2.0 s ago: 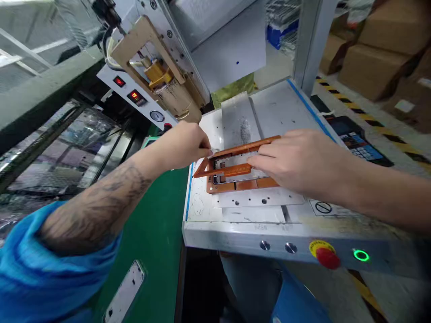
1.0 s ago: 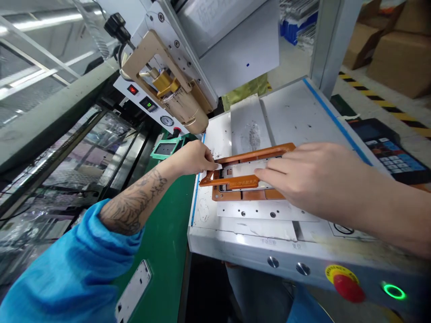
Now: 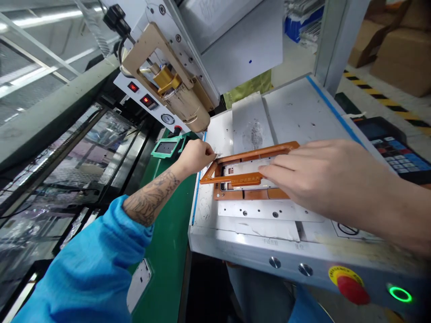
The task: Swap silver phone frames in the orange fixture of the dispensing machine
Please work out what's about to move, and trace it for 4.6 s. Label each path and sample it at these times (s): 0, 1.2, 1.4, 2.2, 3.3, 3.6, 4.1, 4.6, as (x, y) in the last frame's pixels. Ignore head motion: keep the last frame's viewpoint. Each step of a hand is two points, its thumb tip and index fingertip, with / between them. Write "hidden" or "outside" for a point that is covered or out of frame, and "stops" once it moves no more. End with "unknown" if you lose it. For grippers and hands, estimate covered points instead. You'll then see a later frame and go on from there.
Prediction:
orange hinged fixture lid: (248, 170) (250, 171) (250, 171) (250, 172) (249, 172) (249, 171) (237, 148) (230, 161)
white wiping cloth: (216, 156) (213, 162) hidden hidden (197, 187) (194, 190) (189, 196) (191, 305)
left hand: (211, 156)/(210, 159) (213, 163)/(219, 164) (212, 165)/(216, 169) (210, 165)/(219, 164) (206, 169)/(221, 165) (195, 167)/(207, 155) (182, 188)/(191, 175) (172, 316)/(183, 309)
right hand: (280, 169)/(275, 179) (282, 174)/(278, 182) (282, 172)/(279, 182) (280, 175)/(280, 186) (280, 175)/(278, 186) (280, 176)/(277, 186) (260, 137)/(256, 137) (263, 140)/(258, 138)

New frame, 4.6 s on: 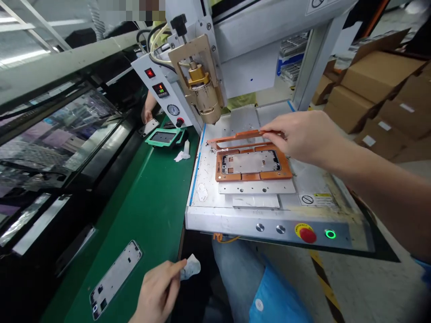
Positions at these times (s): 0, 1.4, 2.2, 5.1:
white wiping cloth: (191, 266) outside outside hidden
silver phone frame: (116, 279) (116, 279) (116, 279) (261, 314)
left hand: (175, 273)/(188, 264) outside/(115, 314) (70, 307)/(56, 297) unknown

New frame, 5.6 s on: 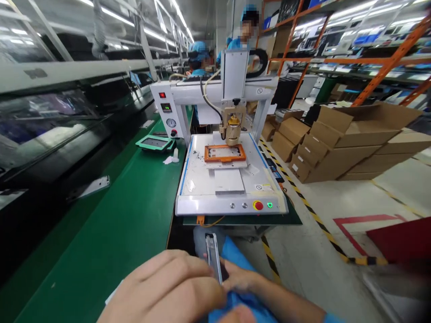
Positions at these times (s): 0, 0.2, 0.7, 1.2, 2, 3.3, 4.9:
silver phone frame: (225, 153) (225, 153) (225, 153) (225, 153) (225, 153) (230, 165) (139, 209)
silver phone frame: (213, 258) (216, 259) (223, 260) (222, 250) (224, 263) (224, 266) (225, 161)

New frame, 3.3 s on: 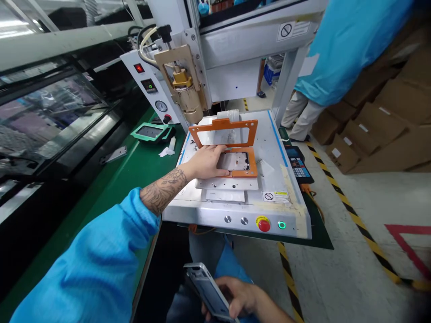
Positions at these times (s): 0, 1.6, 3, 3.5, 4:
silver phone frame: (231, 161) (123, 213) (97, 239) (97, 239) (109, 231)
silver phone frame: (210, 293) (214, 163) (191, 168) stops
left hand: (227, 174)/(226, 149) (121, 223)/(113, 198) unknown
right hand: outside/(204, 305) (230, 172)/(226, 147) (294, 241)/(285, 224) (219, 287)/(214, 272) (220, 280)/(213, 265)

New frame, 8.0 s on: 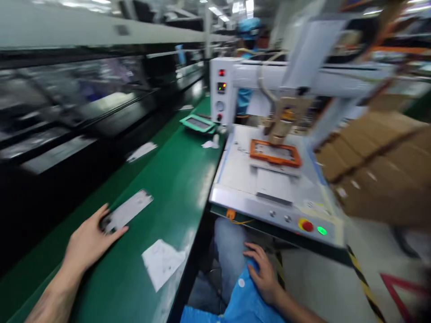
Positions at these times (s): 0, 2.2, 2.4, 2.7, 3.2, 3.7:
orange hinged fixture lid: (275, 153) (275, 153) (275, 153) (275, 153) (281, 167) (291, 146)
silver phone frame: hidden (230, 246) (251, 261) (240, 259) (238, 267) (228, 261)
right hand: (248, 267)/(242, 257) (232, 280)/(223, 249) (253, 266)/(237, 246) (248, 269)/(230, 241) (256, 302)/(234, 247) (262, 301)/(232, 250)

